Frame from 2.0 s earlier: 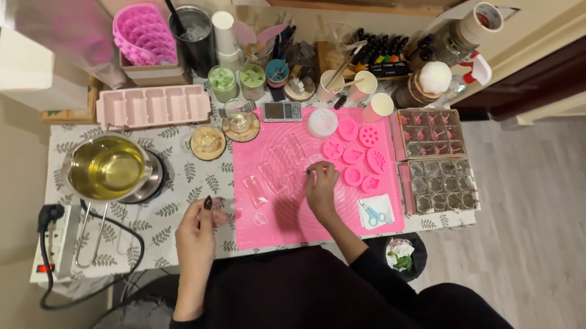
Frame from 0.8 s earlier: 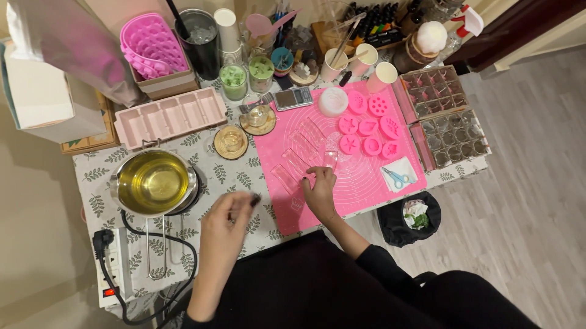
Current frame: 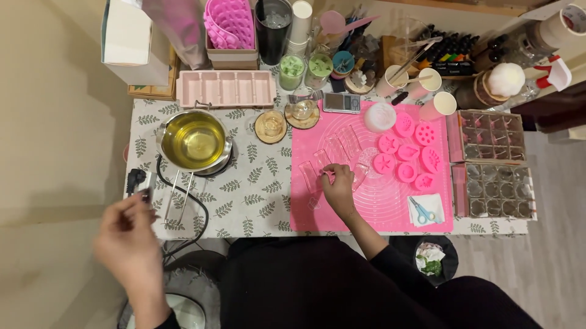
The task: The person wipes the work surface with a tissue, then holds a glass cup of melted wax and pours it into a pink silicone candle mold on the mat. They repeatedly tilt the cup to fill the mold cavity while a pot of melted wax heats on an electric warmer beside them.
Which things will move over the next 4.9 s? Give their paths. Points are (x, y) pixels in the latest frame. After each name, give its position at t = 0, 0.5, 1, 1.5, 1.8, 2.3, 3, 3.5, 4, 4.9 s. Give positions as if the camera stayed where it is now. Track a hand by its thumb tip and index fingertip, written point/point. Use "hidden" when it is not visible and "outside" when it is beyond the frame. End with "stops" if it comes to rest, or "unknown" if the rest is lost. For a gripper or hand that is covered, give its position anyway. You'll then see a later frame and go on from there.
left hand: (137, 201)/(136, 199) (129, 185)/(159, 206) (285, 151)/(284, 145) (283, 167)/(283, 172) (280, 160)/(281, 183) (301, 173)/(300, 157) (339, 157)/(338, 148) (347, 163)/(344, 156) (348, 158)/(344, 152) (370, 143)/(367, 133)
right hand: (324, 176)/(325, 170) (334, 177)/(336, 171) (372, 175)/(366, 174) (384, 162)/(373, 165) (379, 165)/(373, 165) (381, 166)/(385, 162) (417, 37)/(419, 31) (396, 32)/(399, 22) (449, 20)/(448, 10) (478, 54)/(475, 51)

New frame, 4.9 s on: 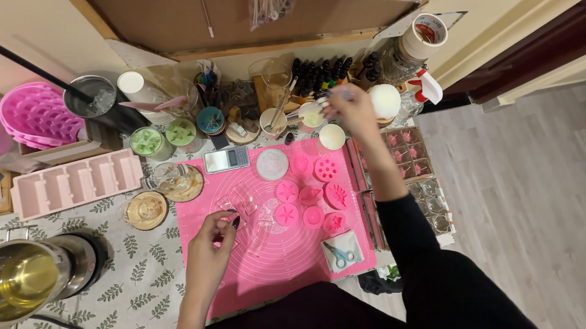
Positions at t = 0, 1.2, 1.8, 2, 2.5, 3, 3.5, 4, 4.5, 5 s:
clear glass beaker: (275, 79) (276, 78) (254, 117) (216, 197) (151, 307) outside (132, 319) (146, 261) stops
left hand: (231, 229)/(228, 214) (227, 229)/(223, 215) (221, 240)/(209, 222) (221, 246)/(183, 223) (171, 320)/(112, 292) outside outside outside outside/(149, 323) (206, 294)/(205, 281)
right hand: (333, 96)/(331, 93) (264, 91)/(278, 65) (254, 138)/(258, 85) (227, 213)/(217, 149) outside/(134, 289) outside outside/(122, 294) (136, 292)/(142, 245) (191, 221)/(203, 202) (161, 191)/(184, 176)

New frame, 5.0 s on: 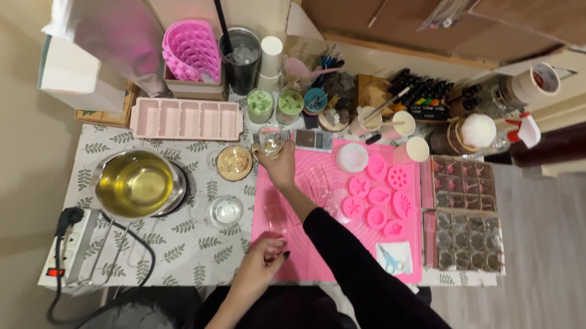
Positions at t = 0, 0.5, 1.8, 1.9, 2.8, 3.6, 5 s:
clear glass beaker: (225, 211) (225, 211) (225, 211) (225, 211) (238, 205) (230, 212) (234, 214)
small glass measuring cup: (271, 142) (315, 144) (282, 143) (276, 142) (280, 146) stops
round wooden coaster: (273, 154) (273, 154) (259, 235) (239, 248) (210, 258) (238, 212) (238, 212)
steel melting pot with wire handle: (135, 185) (135, 185) (135, 185) (135, 185) (135, 185) (135, 185) (140, 196)
left hand: (283, 256)/(280, 244) (294, 188)/(286, 172) (281, 252)/(242, 209) (261, 262)/(214, 224) (225, 277)/(182, 236) (232, 258)/(228, 239) (152, 246)/(155, 250)
right hand: (258, 152)/(279, 145) (303, 156)/(322, 138) (274, 158)/(284, 140) (269, 157)/(281, 141) (227, 228)/(237, 189) (241, 230)/(240, 190) (249, 239)/(262, 211)

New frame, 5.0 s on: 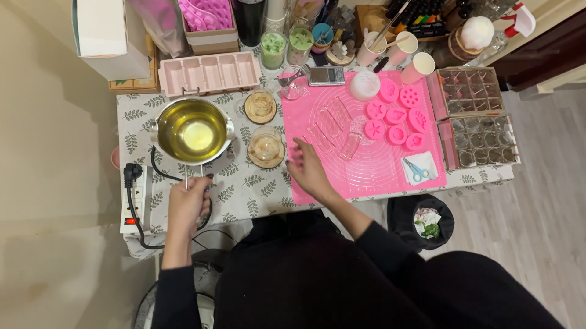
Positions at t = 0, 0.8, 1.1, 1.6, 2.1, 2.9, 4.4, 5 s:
steel melting pot with wire handle: (191, 131) (222, 140) (224, 138) (229, 137) (235, 135) (235, 132) (241, 133) (246, 130)
left hand: (208, 179)/(211, 184) (232, 189)/(233, 198) (233, 188)/(233, 198) (235, 187)/(232, 196) (237, 186)/(232, 193) (236, 184)/(231, 192) (240, 184)/(233, 193) (241, 184)/(234, 192)
right hand: (289, 164)/(295, 139) (308, 187)/(307, 178) (307, 191)/(304, 184) (305, 195)/(302, 189) (305, 196)/(301, 190) (305, 197)/(301, 193) (384, 179)/(387, 175) (424, 177)/(429, 168)

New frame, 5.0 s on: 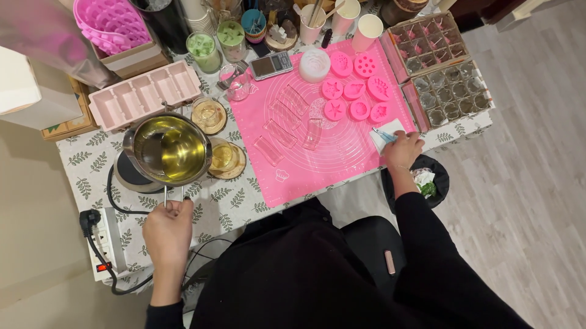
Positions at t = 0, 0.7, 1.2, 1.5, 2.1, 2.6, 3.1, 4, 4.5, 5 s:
steel melting pot with wire handle: (168, 150) (168, 151) (165, 149) (169, 151) (160, 156) (149, 160) (144, 158) (110, 163) (115, 160) (116, 160)
small blue scissors: (385, 136) (381, 142) (354, 149) (340, 155) stops
folded white tissue: (388, 134) (388, 134) (388, 134) (387, 136) (288, 158) (212, 153) (204, 169) (327, 157) (315, 162) (309, 163)
left hand: (186, 204)/(183, 213) (187, 205)/(184, 215) (187, 203)/(183, 215) (187, 203)/(183, 213) (183, 208)/(183, 217) (179, 209)/(184, 219) (180, 207)/(187, 217) (144, 204)/(145, 217) (149, 202)/(149, 208) (211, 224)/(193, 237)
right hand: (393, 144)/(396, 133) (384, 151)/(391, 140) (352, 158)/(362, 154) (394, 138)/(412, 128) (295, 147)/(293, 141) (219, 132)/(206, 135) (200, 152)/(196, 154) (339, 145)/(326, 143) (327, 150)/(312, 146) (338, 144)/(306, 146)

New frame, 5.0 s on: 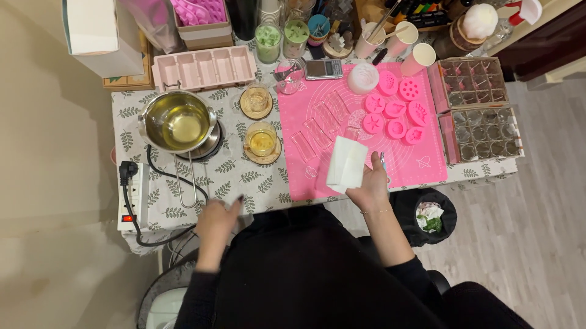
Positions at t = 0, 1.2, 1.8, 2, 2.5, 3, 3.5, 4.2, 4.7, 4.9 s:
folded white tissue: (347, 164) (359, 171) (356, 173) (356, 172) (349, 170) (345, 170) stops
left hand: (240, 202)/(219, 211) (219, 158)/(178, 169) (213, 160)/(180, 173) (213, 160)/(181, 173) (221, 165)/(191, 178) (217, 172)/(191, 184) (215, 175)/(195, 185) (217, 158)/(206, 168) (216, 159)/(209, 171) (213, 159)/(189, 170)
right hand: (375, 152)/(345, 148) (383, 159)/(360, 152) (381, 160)/(355, 154) (381, 160)/(356, 154) (375, 158)/(349, 153) (370, 156)/(345, 151) (366, 155)/(340, 151) (367, 155)/(339, 151) (372, 155)/(342, 149) (374, 157)/(344, 150)

